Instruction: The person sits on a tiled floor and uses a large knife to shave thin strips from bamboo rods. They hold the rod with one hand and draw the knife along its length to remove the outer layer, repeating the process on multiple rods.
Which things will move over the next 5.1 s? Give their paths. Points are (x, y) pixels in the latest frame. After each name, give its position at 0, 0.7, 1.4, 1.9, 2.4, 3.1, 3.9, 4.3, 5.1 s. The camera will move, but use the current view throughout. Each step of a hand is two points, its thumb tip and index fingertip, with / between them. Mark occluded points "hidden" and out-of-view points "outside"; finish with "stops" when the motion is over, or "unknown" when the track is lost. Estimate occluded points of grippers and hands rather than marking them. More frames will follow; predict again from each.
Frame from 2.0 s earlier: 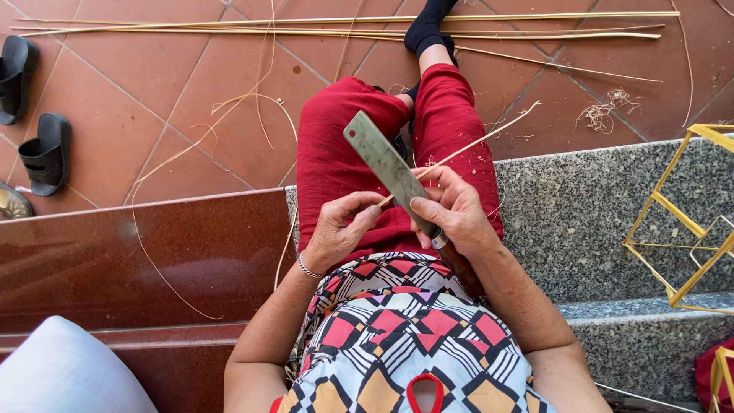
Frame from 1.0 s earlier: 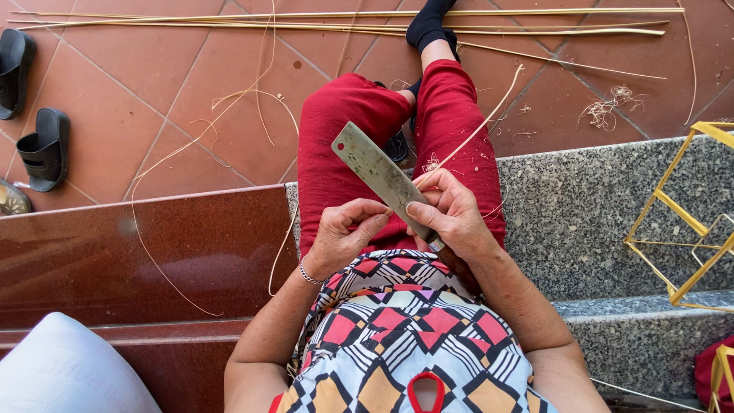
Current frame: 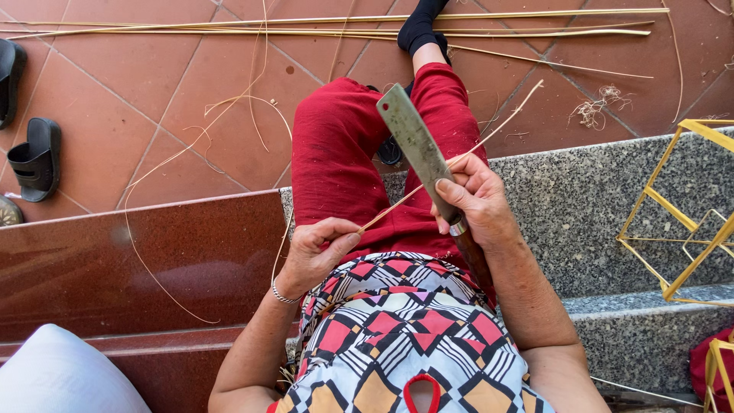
cleaver with wooden handle: (436, 178) (489, 147) (403, 199) (400, 198) (438, 177) (397, 208) (400, 203) (429, 177) (451, 167)
long flexible bamboo strip: (361, 229) (336, 239) (369, 195) (380, 202) (387, 214) (408, 193) (385, 217) (377, 230) (360, 239)
left hand: (356, 237)/(359, 231) (327, 249)/(329, 241) (362, 200)/(371, 205) (374, 207)/(375, 199) (381, 215)/(390, 218) (386, 219)/(393, 208) (380, 227)/(383, 224) (372, 240)/(376, 235) (353, 249)/(357, 244)
right hand: (441, 182)/(440, 176) (498, 150)/(500, 142) (415, 204)/(403, 174) (410, 204)/(398, 180) (448, 187)/(436, 155) (411, 211)/(403, 197) (413, 206)/(411, 194) (440, 182)/(439, 172) (459, 166)/(460, 156)

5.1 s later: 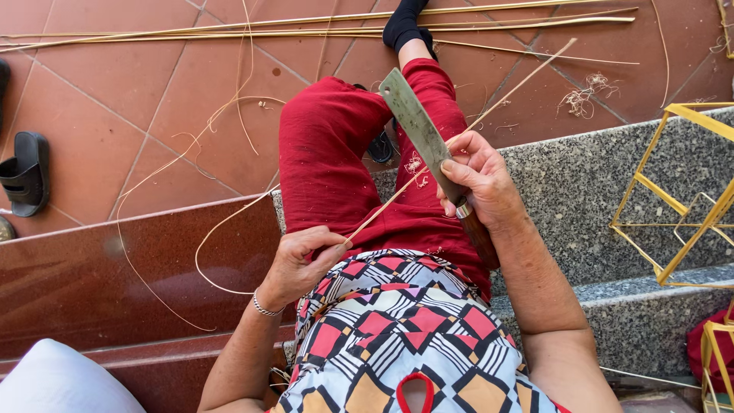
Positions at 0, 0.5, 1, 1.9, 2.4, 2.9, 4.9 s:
cleaver with wooden handle: (438, 164) (480, 143) (540, 117) (538, 149) (464, 172) (470, 179) hidden
long flexible bamboo strip: (350, 239) (340, 254) (336, 259) outside hidden hidden outside
left hand: (343, 249)/(347, 243) (329, 260)/(334, 256) (323, 265)/(329, 258) (12, 82)/(22, 76) outside unknown
right hand: (446, 162)/(447, 152) (489, 142)/(492, 129) (552, 109)/(557, 103) (547, 128)/(531, 124) (466, 155)/(456, 149) (474, 163)/(460, 159) unknown

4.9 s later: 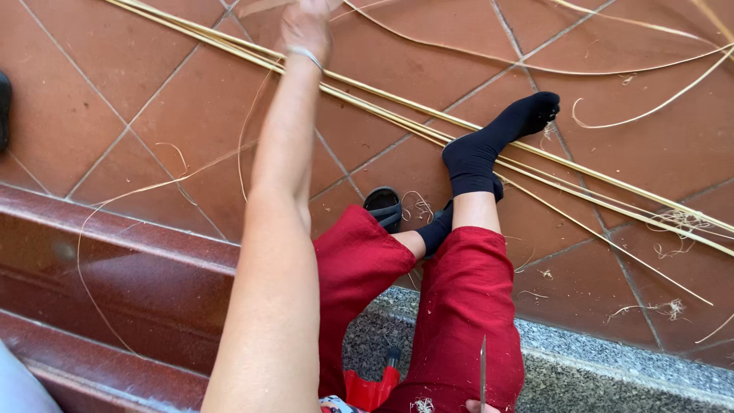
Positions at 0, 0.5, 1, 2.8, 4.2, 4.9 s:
cleaver with wooden handle: hidden hidden hidden (543, 354) outside outside
long flexible bamboo strip: (275, 6) outside stops
thin curved bamboo strip: (100, 205) (100, 205) (150, 226) (226, 181) outside outside
left hand: (327, 32)/(326, 22) (316, 127)/(302, 103) (246, 23)/(240, 11) (362, 6)/outside outside outside

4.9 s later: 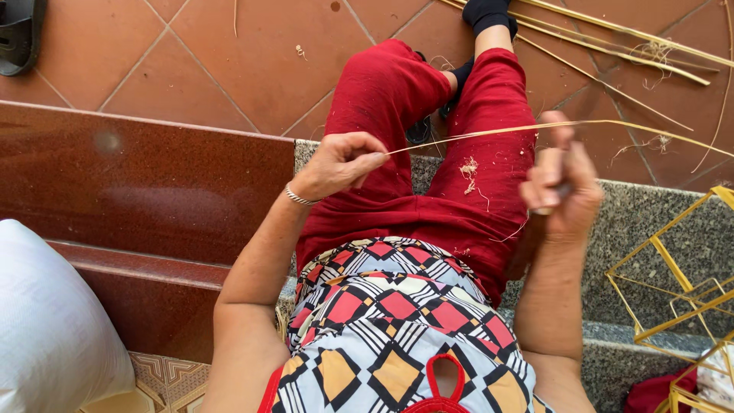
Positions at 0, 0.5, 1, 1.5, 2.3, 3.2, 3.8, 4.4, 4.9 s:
cleaver with wooden handle: (548, 201) (495, 163) (447, 181) (520, 164) (513, 154) (560, 151) (612, 159) (570, 182) (482, 178)
thin curved bamboo strip: (459, 137) (456, 139) (469, 151) (437, 147) (424, 129) (451, 122) (432, 117) (372, 99) outside
left hand: (382, 156)/(385, 159) (372, 155)/(373, 155) (426, 163)/(426, 156) (338, 169)/(344, 168) (269, 129)/(263, 85) (351, 125)/(350, 123) (301, 111)/(300, 111) (365, 97)/(367, 97) (406, 36)/(412, 14)
right hand: (580, 147)/(556, 122) (503, 162)/(487, 123) (454, 177)/(446, 151) (529, 159)/(518, 128) (522, 147)/(521, 119) (570, 146)/(575, 115) (625, 156)/(638, 123) (594, 176)/(576, 130) (491, 177)/(475, 142)

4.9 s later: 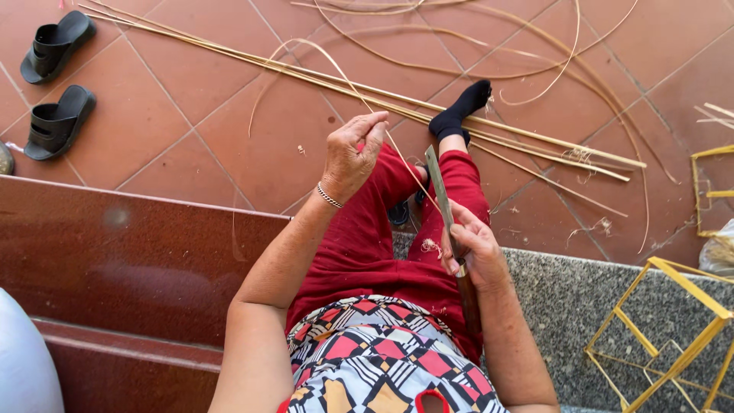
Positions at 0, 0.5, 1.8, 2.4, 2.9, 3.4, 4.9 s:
cleaver with wooden handle: (450, 229) (453, 214) (601, 224) (684, 264) (568, 250) (489, 256) (501, 235)
thin curved bamboo strip: (361, 101) (431, 189) (403, 189) (381, 182) outside hidden (533, 90)
long straight bamboo rod: (373, 91) (373, 91) (373, 91) (373, 91) (373, 91) (373, 91) (416, 94)
left hand: (382, 125)/(385, 112) (415, 191)/(425, 179) (215, 177)/(213, 175) (133, 141)/(128, 141) (167, 25)/(178, 14) outside (408, 92)/(411, 92)
right hand: (456, 228)/(441, 202) (461, 212)/(452, 174) (618, 213)/(606, 196) (710, 246)/(696, 236) (582, 232)/(568, 225) (497, 242)/(485, 230) (511, 240)/(494, 225)

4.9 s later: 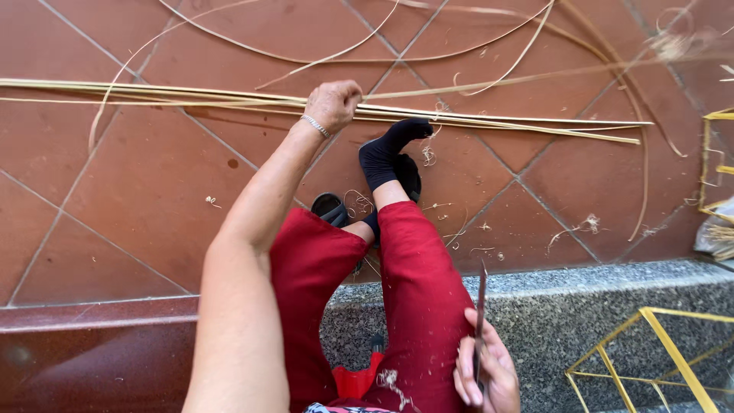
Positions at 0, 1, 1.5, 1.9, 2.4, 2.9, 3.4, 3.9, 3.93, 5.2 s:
cleaver with wooden handle: (479, 338) outside outside outside outside outside outside outside outside outside
long straight bamboo rod: (367, 96) outside outside outside outside outside outside outside outside outside
left hand: (356, 95)/(360, 94) outside outside outside (215, 405)/(224, 390) (170, 357)/(180, 347) (264, 405)/(284, 364) outside outside outside
right hand: (491, 351)/(471, 316) outside outside outside outside outside outside outside outside outside

